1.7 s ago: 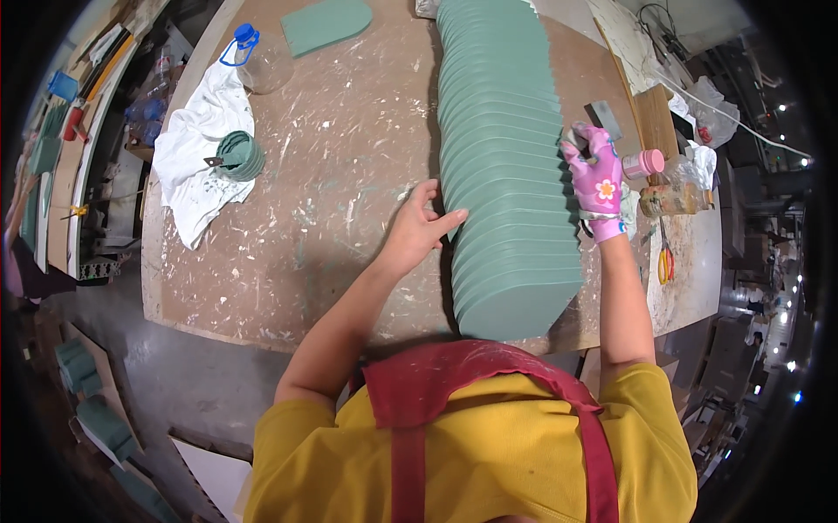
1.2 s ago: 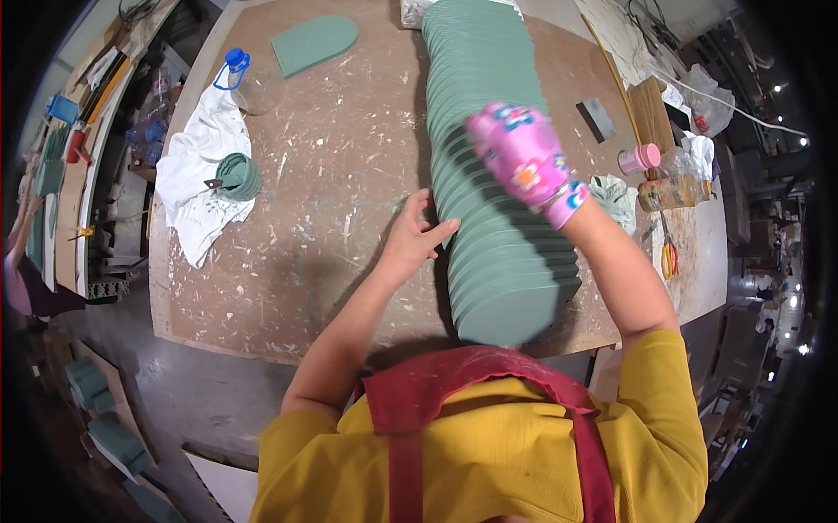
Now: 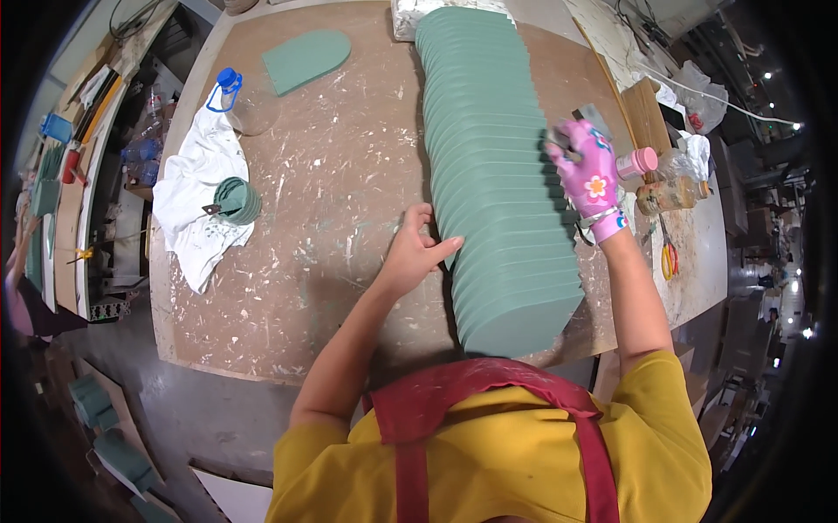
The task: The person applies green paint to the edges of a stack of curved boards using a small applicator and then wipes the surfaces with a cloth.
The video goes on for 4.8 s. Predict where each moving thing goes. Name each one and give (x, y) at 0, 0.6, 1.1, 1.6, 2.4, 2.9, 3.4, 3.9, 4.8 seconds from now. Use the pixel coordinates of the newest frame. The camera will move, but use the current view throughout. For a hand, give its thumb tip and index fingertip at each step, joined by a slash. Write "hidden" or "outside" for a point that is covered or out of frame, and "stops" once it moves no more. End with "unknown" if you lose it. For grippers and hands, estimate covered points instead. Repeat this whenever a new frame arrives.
small paint-stained sponge applicator: (557, 140) (576, 148) (545, 132) (461, 120) (563, 135) (530, 110) (447, 110) (565, 121) (508, 101)
left hand: (456, 241)/(428, 211) (451, 239)/(421, 207) (453, 243)/(420, 210) (459, 242)/(431, 213) (435, 189)/(424, 171) (438, 188)/(426, 173) (428, 193)/(419, 176) (432, 191)/(420, 174) (435, 193)/(426, 177)
right hand: (541, 144)/(547, 134) (565, 152)/(575, 138) (549, 143)/(552, 122) (480, 140)/(468, 125) (557, 146)/(556, 122) (529, 116)/(526, 103) (464, 126)/(463, 117) (558, 128)/(559, 110) (432, 149)/(425, 142)

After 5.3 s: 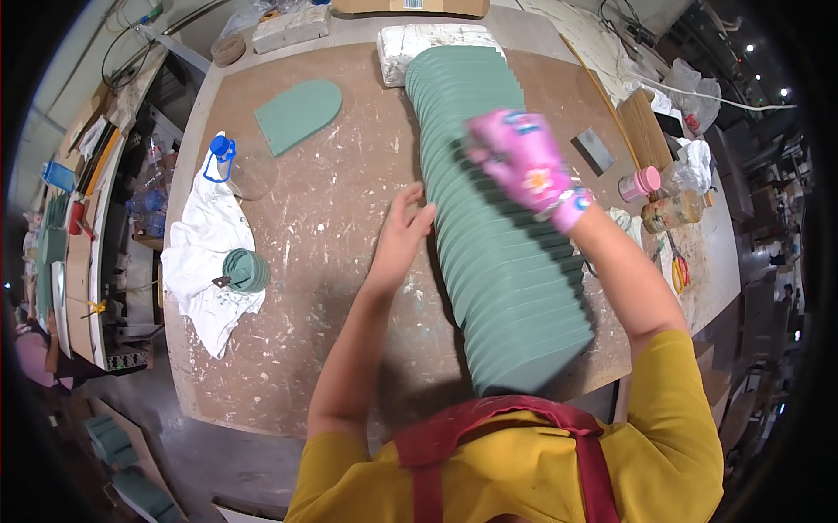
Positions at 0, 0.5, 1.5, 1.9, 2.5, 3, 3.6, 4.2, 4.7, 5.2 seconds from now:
small paint-stained sponge applicator: (470, 141) (496, 124) (539, 99) (506, 104) (498, 90) (489, 83) (506, 79) (523, 74) (515, 60) (500, 62)
left hand: (428, 208)/(417, 190) (435, 196)/(424, 184) (448, 175)/(423, 153) stops
right hand: (482, 153)/(484, 141) (435, 177)/(420, 164) (530, 110)/(535, 97) (517, 106)/(516, 92) (497, 95)/(498, 88) (492, 89)/(494, 86) (468, 88)/(471, 86) (512, 82)/(519, 76) (508, 68)/(510, 65) (501, 67)/(501, 60)

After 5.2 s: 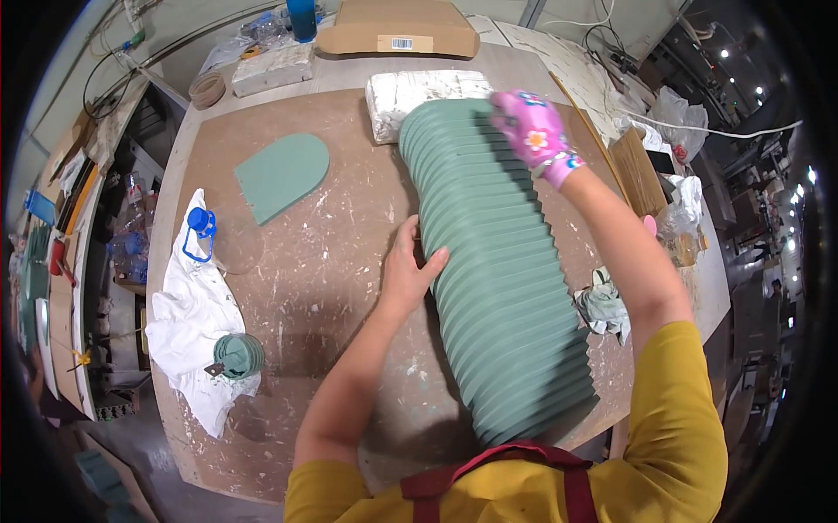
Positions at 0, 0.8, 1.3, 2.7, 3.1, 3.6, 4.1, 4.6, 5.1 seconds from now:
small paint-stained sponge applicator: (496, 115) (526, 120) (520, 117) hidden (497, 95) (499, 94) (501, 92) (508, 119) (525, 120)
right hand: (497, 120)/(498, 113) (519, 121)/(520, 112) (520, 125)/(515, 112) (413, 113)/(412, 109) (495, 104)/(496, 94) (422, 112)/(418, 104) (493, 96)/(497, 92) (514, 119)/(518, 112) (520, 125)/(525, 116)

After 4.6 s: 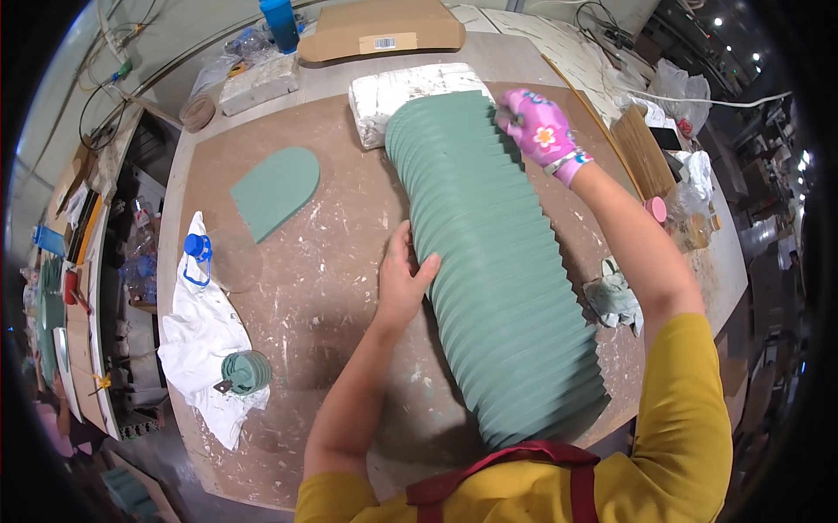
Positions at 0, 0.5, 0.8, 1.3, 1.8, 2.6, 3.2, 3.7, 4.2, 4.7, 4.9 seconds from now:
small paint-stained sponge applicator: (503, 111) (521, 110) (533, 115) (551, 135) (544, 175) (590, 216) (295, 439) (278, 437) (260, 435) stops
crumpled green-stained cloth: (613, 297) (613, 297) (613, 297) (613, 297) (613, 297) (613, 297) (613, 297) (613, 297) (613, 297) (592, 310) (578, 330)
left hand: (436, 254)/(410, 223) (438, 253)/(410, 223) (440, 253)/(412, 222) (431, 248)/(406, 219) (439, 272)/(408, 241) (437, 323)/(403, 291) (493, 450)/(474, 415) (429, 474)/(420, 454) (472, 458)/(442, 415) (519, 435)/(455, 400) (515, 433)/(451, 398)
right hand: (509, 111)/(512, 103) (516, 116)/(521, 106) (529, 120)/(534, 107) (550, 141)/(552, 127) (535, 185)/(537, 164) (588, 216)/(580, 191) (307, 449)/(294, 435) (247, 413)/(242, 404) (608, 290)/(618, 256) (615, 320)/(619, 294) (612, 338)/(618, 311)

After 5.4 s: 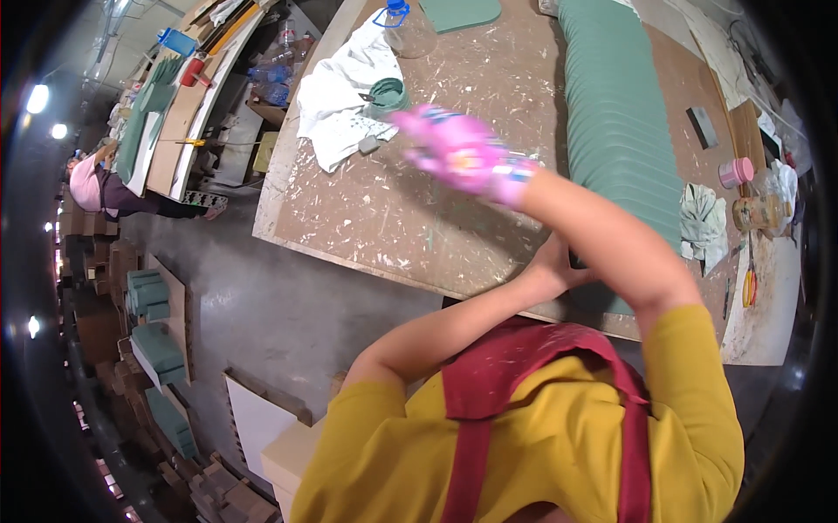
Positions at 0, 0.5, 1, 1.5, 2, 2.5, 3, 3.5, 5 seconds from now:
small paint-stained sponge applicator: (369, 144) (455, 137) (659, 249) (643, 242) (645, 244) (685, 250) (632, 228) (644, 241) (681, 141)
left hand: (601, 276)/(591, 220) (589, 273)/(585, 229) (590, 265)/(560, 195) (593, 263)/(561, 195) (592, 262)/(560, 191) (595, 261)/(561, 192) (592, 259)/(562, 189) (595, 264)/(562, 194) (579, 284)/(549, 208)
right hand: (419, 153)/(405, 117) (460, 148)/(460, 125) (658, 259)/(670, 236) (643, 248)/(651, 233) (647, 254)/(656, 235) (672, 250)/(682, 234) (639, 237)/(648, 220) (644, 244)/(655, 234) (678, 141)/(682, 134)

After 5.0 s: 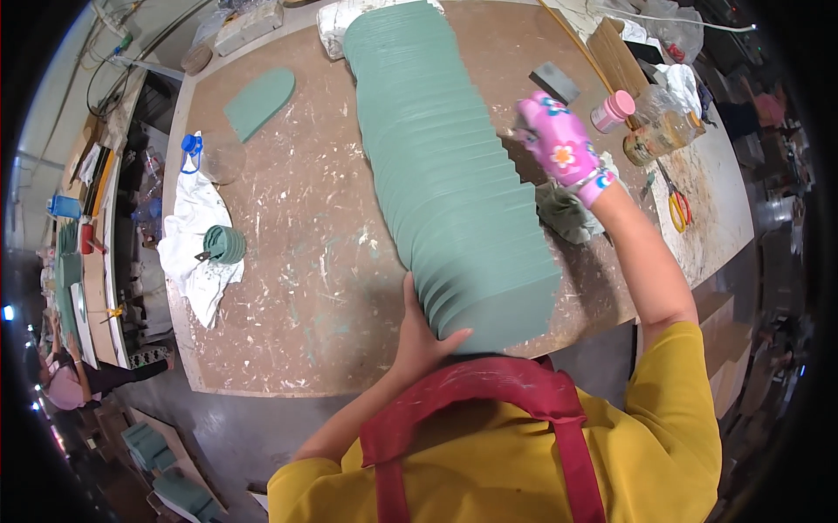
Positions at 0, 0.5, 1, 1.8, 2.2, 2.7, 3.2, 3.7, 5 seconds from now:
small paint-stained sponge applicator: (520, 132) (497, 121) (504, 120) (490, 119) (483, 136) (519, 124) (475, 140) (519, 118) (499, 74)
right hand: (518, 132)/(520, 122) (512, 131)/(508, 110) (513, 134)/(496, 111) (511, 131)/(493, 115) (508, 150)/(488, 132) (524, 135)/(512, 121) (501, 155)/(491, 138) (521, 128)/(513, 116) (507, 79)/(500, 67)

